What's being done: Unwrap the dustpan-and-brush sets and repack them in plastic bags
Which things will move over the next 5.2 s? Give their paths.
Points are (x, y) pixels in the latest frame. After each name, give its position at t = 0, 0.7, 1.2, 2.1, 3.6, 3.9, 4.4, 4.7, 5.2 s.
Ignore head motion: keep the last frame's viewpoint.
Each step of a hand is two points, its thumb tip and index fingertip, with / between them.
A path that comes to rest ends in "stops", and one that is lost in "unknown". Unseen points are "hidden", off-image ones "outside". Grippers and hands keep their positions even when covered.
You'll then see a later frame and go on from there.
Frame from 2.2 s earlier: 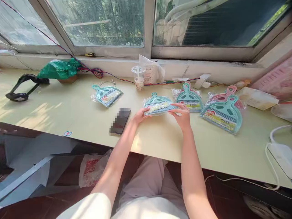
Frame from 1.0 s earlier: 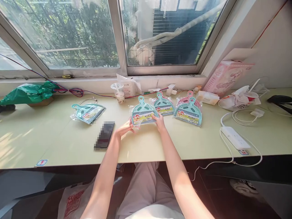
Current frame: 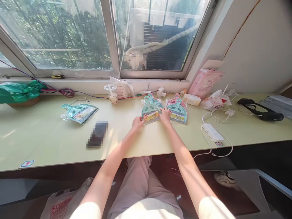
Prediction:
black smartphone: (98, 134) (98, 134) (98, 134) (103, 141) (116, 137) (116, 137) (116, 137) (117, 137) (111, 134)
left hand: (145, 121)/(144, 121) (120, 122)/(115, 116) (92, 117)/(91, 117) (100, 128)/(102, 129) (102, 134)/(105, 130) (101, 134)/(105, 130) (111, 143)/(100, 136) (124, 148)/(109, 137) (116, 145)/(103, 137)
right hand: (159, 113)/(160, 110) (137, 133)/(132, 132) (98, 151)/(94, 147) (125, 130)/(115, 131) (118, 133)/(115, 135) (115, 141)/(112, 141) (122, 124)/(123, 125) (123, 123)/(126, 125) (119, 129)/(120, 134)

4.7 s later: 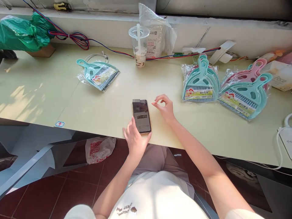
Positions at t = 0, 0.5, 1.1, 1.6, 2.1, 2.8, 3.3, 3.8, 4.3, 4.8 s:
black smartphone: (141, 116) (135, 111) stops
left hand: (149, 132)/(133, 117) (140, 127)/(126, 115) (124, 74)/(124, 71) (124, 74)/(125, 72) (124, 73)/(124, 72) (123, 74)/(124, 71) (124, 74)/(124, 71) (126, 74)/(124, 70) stops
right hand: (152, 101)/(156, 104) (147, 109)/(146, 114) (150, 109)/(142, 106) (152, 108)/(143, 110) (151, 109)/(142, 109) (148, 105)/(148, 99) (148, 108)/(148, 97) (149, 105)/(149, 98) (146, 109)/(142, 111) (152, 104)/(146, 100)

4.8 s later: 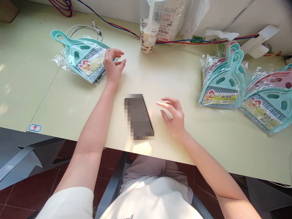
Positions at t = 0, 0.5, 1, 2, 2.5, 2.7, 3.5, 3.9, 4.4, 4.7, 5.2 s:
left hand: (129, 59)/(122, 56) (123, 63)/(124, 55) (131, 61)/(127, 57) (128, 62)/(128, 58) (133, 62)/(128, 58) (134, 61)/(127, 58) (134, 61)/(128, 60) (134, 63)/(129, 61) (134, 64)/(127, 63) (132, 64)/(127, 63) (130, 62)/(124, 56)
right hand: (164, 110)/(156, 104) (168, 110)/(157, 108) (167, 109)/(156, 109) (156, 114)/(162, 115) (155, 116)/(159, 114) (154, 117)/(160, 116) (170, 114)/(169, 116) (171, 112)/(169, 112) (172, 115)/(172, 111) (162, 119)/(164, 113) (153, 100)/(145, 98)

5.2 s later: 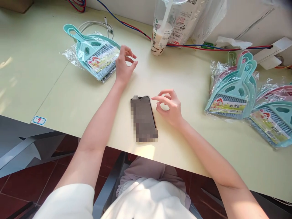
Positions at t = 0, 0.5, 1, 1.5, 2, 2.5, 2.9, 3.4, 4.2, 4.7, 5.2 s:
teal dustpan-and-brush set: (95, 55) (95, 55) (95, 55) (95, 55) (95, 59) (108, 34) (217, 76) (215, 79) (206, 106) (207, 109) (204, 111)
clear plastic bag: (93, 57) (93, 57) (93, 57) (93, 57) (92, 60) (104, 37) hidden hidden hidden hidden (75, 74)
yellow printed label card: (103, 59) (103, 59) (103, 59) (103, 59) (101, 63) (130, 60) (235, 112) (229, 101) (233, 128) (231, 130) (228, 126)
left hand: (140, 62)/(134, 56) (141, 63)/(135, 56) (136, 64)/(135, 58) (125, 58)/(119, 48) (78, 63)/(73, 71) (91, 46)/(87, 49) (195, 71)/(193, 70) (209, 89)/(201, 77) unknown
right hand: (160, 103)/(153, 100) (158, 103)/(148, 97) (155, 104)/(148, 101) (157, 104)/(144, 104) (162, 105)/(149, 96) (193, 109)/(188, 95) (218, 122)/(206, 116) (224, 100)/(216, 98) (228, 129)/(220, 120) (227, 130)/(219, 120) (220, 131)/(212, 123)

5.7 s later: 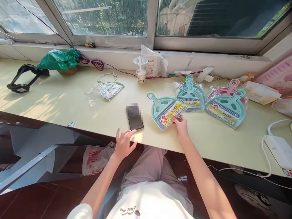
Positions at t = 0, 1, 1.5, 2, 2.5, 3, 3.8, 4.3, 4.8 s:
black smartphone: (135, 117) (135, 117) (135, 117) (135, 117) (135, 117) (135, 117) (134, 115) (127, 104) (127, 104)
teal dustpan-and-brush set: (166, 111) (167, 111) (167, 111) (166, 111) (166, 111) (166, 112) (164, 112) (166, 108) (155, 92)
yellow printed label card: (173, 113) (174, 114) (174, 113) (174, 114) (173, 114) (173, 114) (172, 114) (174, 112) (183, 126)
left hand: (136, 140)/(137, 132) (137, 135)/(138, 127) (135, 137)/(136, 131) (135, 133)/(135, 126) (143, 132)/(141, 123) (138, 130)/(135, 121) (139, 126)/(123, 113) (151, 114)/(151, 107) (145, 95)/(147, 94)
right hand: (171, 116)/(172, 115) (171, 115)/(173, 115) (172, 115)/(173, 114) (172, 115)/(173, 114) (171, 115)/(172, 114) (171, 115)/(172, 115) (172, 115)/(172, 115) (172, 114)/(172, 113) (186, 121)/(196, 111)

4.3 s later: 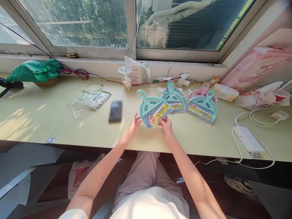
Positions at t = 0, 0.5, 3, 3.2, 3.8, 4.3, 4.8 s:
teal dustpan-and-brush set: (152, 111) (141, 97) (142, 107) (143, 107) (143, 109) (148, 109) (146, 109)
yellow printed label card: (160, 114) (170, 127) (166, 135) stops
left hand: (139, 118)/(138, 112) (132, 100)/(134, 100) (135, 100)/(139, 102) (139, 102)/(140, 100) (139, 103)/(140, 101) (144, 105)/(144, 105) (143, 104)/(143, 106)
right hand: (158, 116)/(158, 115) (171, 121)/(179, 112) (142, 97)/(143, 96) (140, 99)/(144, 94) unknown

